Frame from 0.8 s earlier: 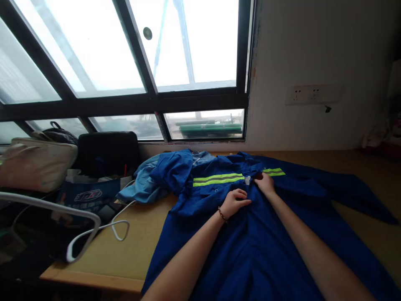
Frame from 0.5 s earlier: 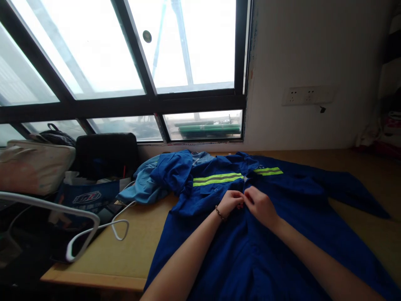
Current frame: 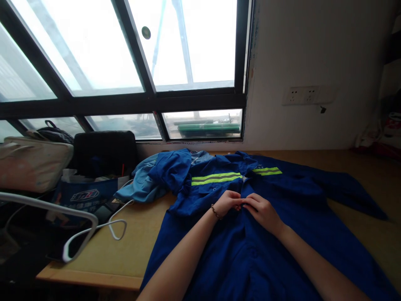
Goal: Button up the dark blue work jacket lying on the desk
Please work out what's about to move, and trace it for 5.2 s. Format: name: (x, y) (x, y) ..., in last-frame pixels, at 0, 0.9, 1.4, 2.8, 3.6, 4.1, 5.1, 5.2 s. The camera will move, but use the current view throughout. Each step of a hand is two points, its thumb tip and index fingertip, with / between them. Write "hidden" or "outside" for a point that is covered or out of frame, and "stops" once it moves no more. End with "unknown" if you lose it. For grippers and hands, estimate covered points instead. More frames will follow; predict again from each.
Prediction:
left hand: (246, 200)/(242, 204) (247, 199)/(243, 204) (247, 197)/(248, 199) (251, 199)/(247, 205) (243, 198)/(242, 200) (245, 198)/(243, 201) (247, 200)/(247, 202) (248, 201)/(248, 202)
right hand: (247, 205)/(242, 204) (247, 203)/(249, 200) (250, 200)/(250, 199) (259, 177)/(261, 179) (245, 204)/(238, 204) (246, 201)/(243, 204) (246, 203)/(242, 198) (247, 203)/(246, 203)

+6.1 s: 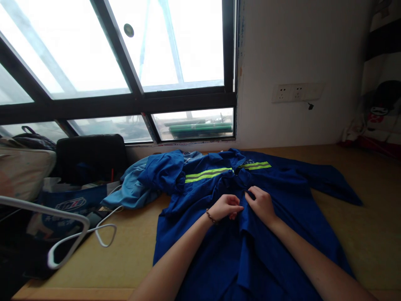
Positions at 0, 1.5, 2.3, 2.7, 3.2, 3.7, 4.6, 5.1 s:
dark blue work jacket with reflective stripes: (241, 217) (239, 218) (240, 218) (239, 218) (242, 217) (239, 218) (258, 221) (246, 199)
left hand: (245, 209)/(240, 207) (238, 202)/(238, 204) (238, 200)/(234, 204) (237, 199)/(236, 203) (235, 206)/(225, 177) (215, 190)/(214, 191) unknown
right hand: (247, 193)/(248, 197) (238, 208)/(237, 211) (236, 207)/(240, 208) (240, 205)/(235, 196) (253, 187)/(256, 179) (241, 198)/(245, 189) (245, 236)/(245, 232) (256, 195)/(251, 175)

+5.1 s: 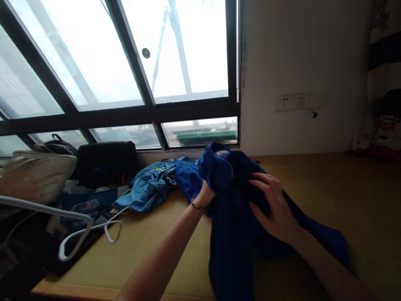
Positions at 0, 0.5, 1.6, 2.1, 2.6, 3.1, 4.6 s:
dark blue work jacket with reflective stripes: (244, 205) (162, 147) (163, 182) stops
right hand: (255, 202)/(250, 183) (265, 201)/(261, 196) (262, 205)/(258, 206) stops

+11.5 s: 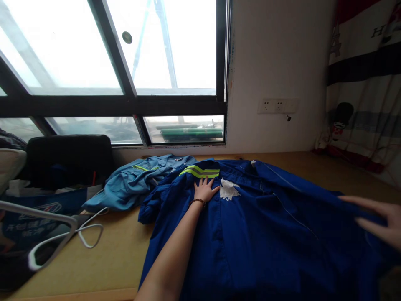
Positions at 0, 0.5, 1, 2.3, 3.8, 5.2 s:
dark blue work jacket with reflective stripes: (241, 230) (236, 221) (231, 213) (228, 218) stops
right hand: (351, 217)/(341, 199) (256, 219)/(253, 210) unknown

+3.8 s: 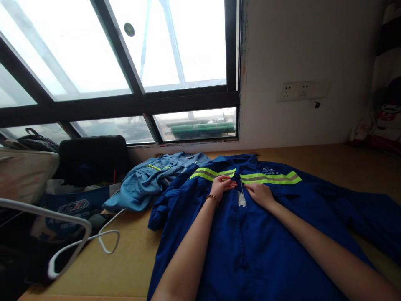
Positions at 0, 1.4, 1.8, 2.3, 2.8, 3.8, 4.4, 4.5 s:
dark blue work jacket with reflective stripes: (244, 224) (246, 222) (246, 222) (246, 222) (245, 223) (244, 222) (244, 214) (245, 213)
left hand: (233, 180)/(231, 178) (236, 180)/(234, 179) (237, 180)/(235, 181) (236, 180)/(231, 181) (235, 181)/(231, 179) (237, 180)/(234, 174) (233, 169)/(234, 163) (234, 169)/(235, 163)
right hand: (246, 187)/(243, 186) (241, 180)/(239, 178) (238, 181)/(238, 181) (237, 184)/(239, 184) (236, 184)/(240, 183) (242, 184)/(238, 179) (241, 193)/(241, 186) (241, 194)/(241, 186)

